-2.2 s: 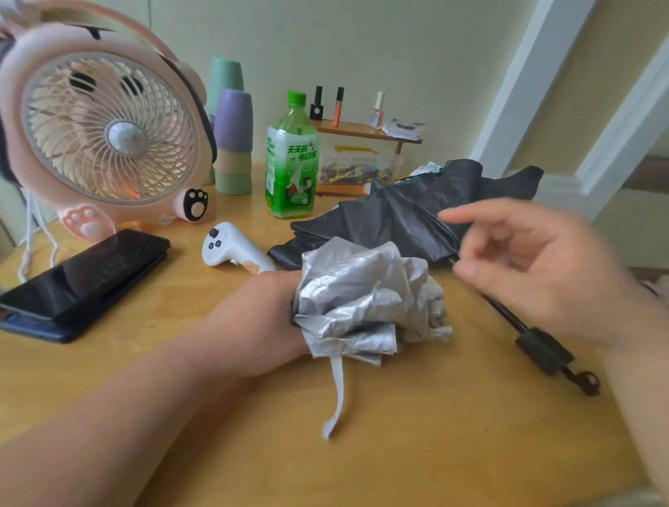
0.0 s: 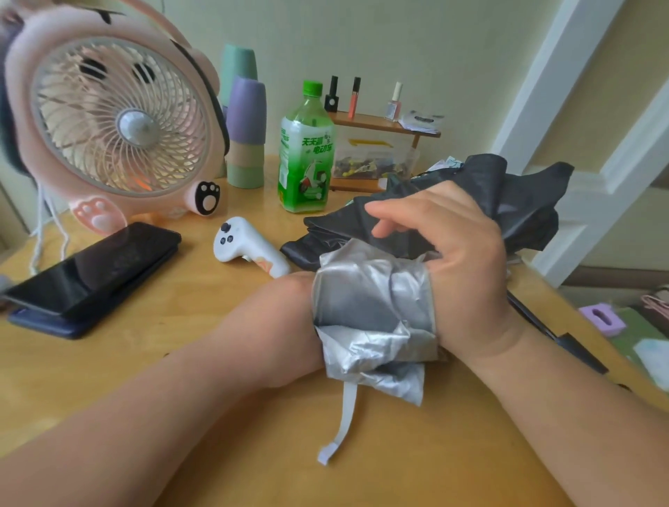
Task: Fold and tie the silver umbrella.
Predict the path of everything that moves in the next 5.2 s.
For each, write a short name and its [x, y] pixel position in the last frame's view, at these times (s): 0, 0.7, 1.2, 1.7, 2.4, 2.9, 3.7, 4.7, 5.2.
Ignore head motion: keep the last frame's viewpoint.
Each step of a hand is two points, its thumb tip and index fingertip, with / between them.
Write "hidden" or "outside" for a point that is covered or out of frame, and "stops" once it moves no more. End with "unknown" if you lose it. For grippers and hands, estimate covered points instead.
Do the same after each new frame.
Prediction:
silver folding umbrella: hidden hidden [381, 303] [373, 305] [368, 301] [351, 309] [352, 324] [366, 289] [374, 292]

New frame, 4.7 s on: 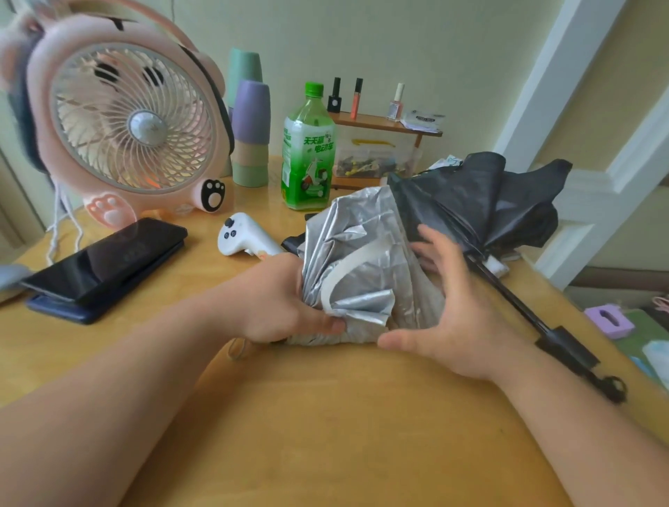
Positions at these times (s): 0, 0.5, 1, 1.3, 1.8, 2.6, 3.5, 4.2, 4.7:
left hand: [343, 321]/[344, 300] [353, 309]/[337, 295] [354, 292]/[336, 289] [351, 297]/[332, 291] [355, 293]/[337, 289] [347, 278]/[335, 268] [347, 255]/[371, 235] [328, 291]/[344, 276] [313, 269]/[326, 275]
right hand: [374, 346]/[410, 225] [360, 352]/[406, 241] [353, 287]/[385, 214] [418, 238]/[451, 217] [358, 300]/[363, 268] [366, 298]/[367, 297] [368, 313]/[361, 302] [377, 311]/[374, 308] [380, 308]/[377, 303]

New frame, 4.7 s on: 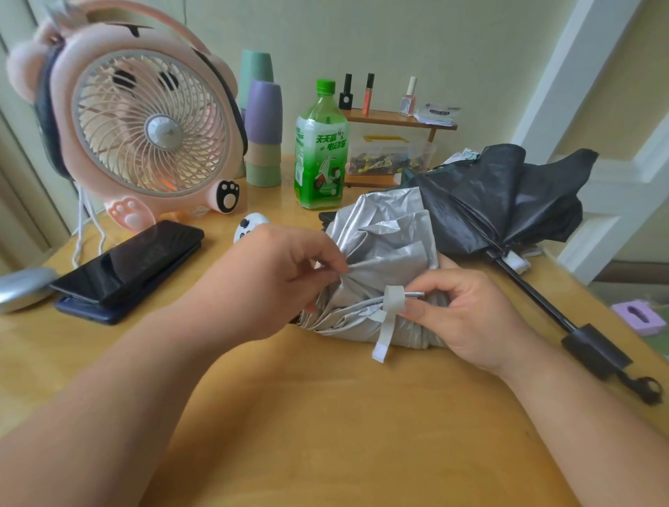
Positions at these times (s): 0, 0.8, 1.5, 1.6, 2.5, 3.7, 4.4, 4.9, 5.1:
silver folding umbrella: [378, 277] [395, 272] [374, 272] [378, 272] [374, 273] [377, 275] [374, 280] [377, 287] [380, 297]
left hand: [329, 267]/[343, 274] [372, 262]/[375, 270] [372, 344]/[349, 213] [364, 337]/[363, 215] [341, 298]/[320, 324] [373, 325]/[350, 269] [367, 298]/[351, 233] [379, 316]/[343, 229] [373, 334]/[363, 243]
right hand: [398, 307]/[394, 302] [401, 301]/[396, 297] [398, 295]/[393, 295] [397, 290]/[393, 290] [396, 277]/[394, 280] [397, 271]/[394, 283] [378, 313]/[409, 267] [382, 299]/[418, 267] [379, 321]/[409, 247]

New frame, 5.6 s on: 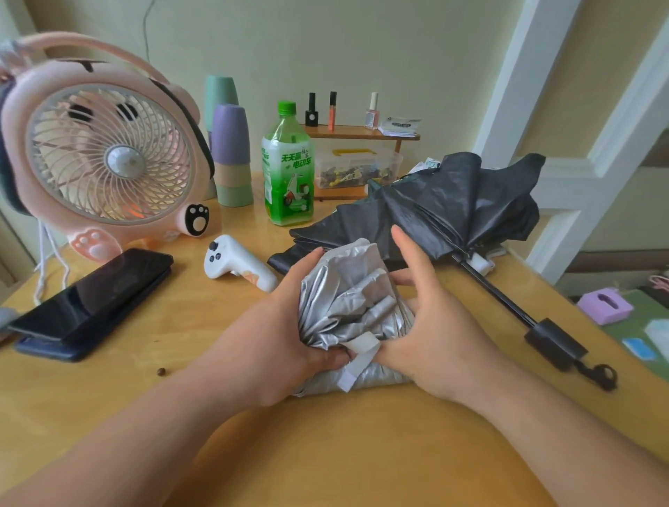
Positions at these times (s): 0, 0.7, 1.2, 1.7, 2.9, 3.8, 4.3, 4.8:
left hand: [347, 355]/[322, 239] [347, 357]/[319, 238] [346, 358]/[319, 243] [348, 357]/[333, 250] stops
right hand: [347, 349]/[395, 221] [386, 328]/[388, 322] [406, 330]/[399, 321] [352, 324]/[361, 241] [403, 353]/[366, 255] [396, 329]/[374, 245] [375, 335]/[370, 224] [371, 266]/[371, 190]

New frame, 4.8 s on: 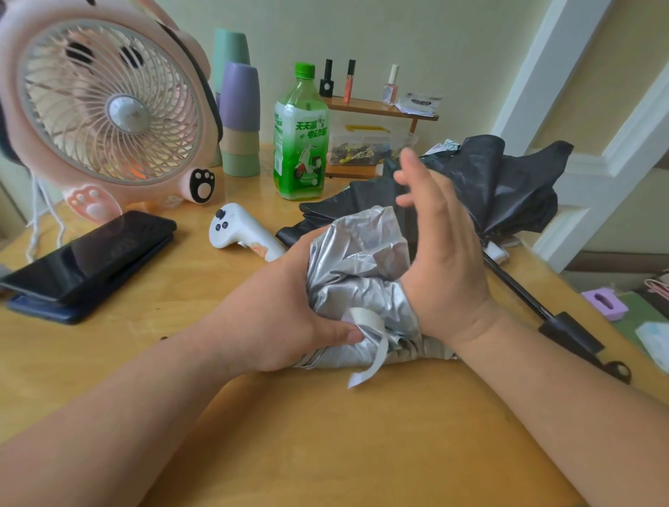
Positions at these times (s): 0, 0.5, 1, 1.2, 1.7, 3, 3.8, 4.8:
silver folding umbrella: [361, 295] [368, 295] [374, 299] [361, 294] [367, 294] [364, 295] [350, 290] [357, 285]
left hand: [359, 337]/[352, 228] [361, 335]/[353, 230] [356, 319]/[348, 231] [356, 320]/[348, 233] [354, 325]/[350, 218] [349, 327]/[352, 228] [342, 325]/[362, 235] [339, 309]/[357, 226]
right hand: [390, 245]/[406, 160] [367, 251]/[396, 175] [425, 255]/[425, 195] [373, 383]/[363, 231] [394, 307]/[395, 200] [392, 322]/[404, 192] [369, 278]/[389, 155] [367, 262]/[434, 164]

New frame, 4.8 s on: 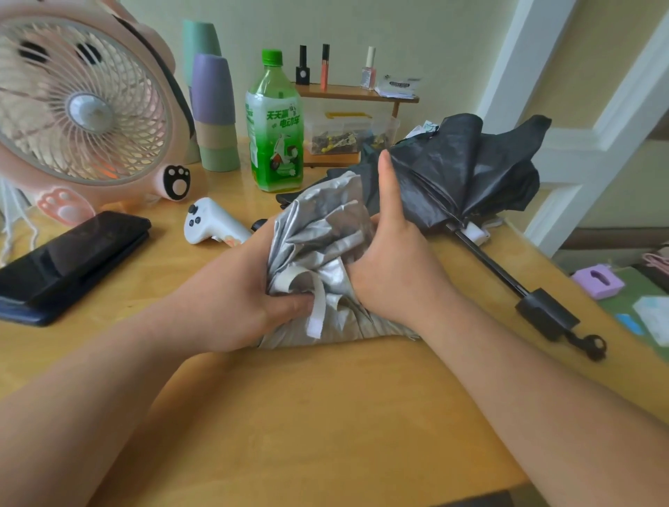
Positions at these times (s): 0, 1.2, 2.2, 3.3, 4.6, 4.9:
silver folding umbrella: [324, 272] [321, 273] [328, 276] [325, 272] [324, 279] [334, 284]
left hand: [306, 297]/[319, 212] [327, 321]/[321, 210] [323, 309]/[305, 184] [320, 317]/[295, 201] [319, 306]/[280, 209] [323, 314]/[295, 193]
right hand: [335, 249]/[395, 145] [307, 289]/[375, 151] [326, 333]/[354, 177] [346, 296]/[317, 230] [322, 335]/[327, 165] [342, 357]/[332, 203]

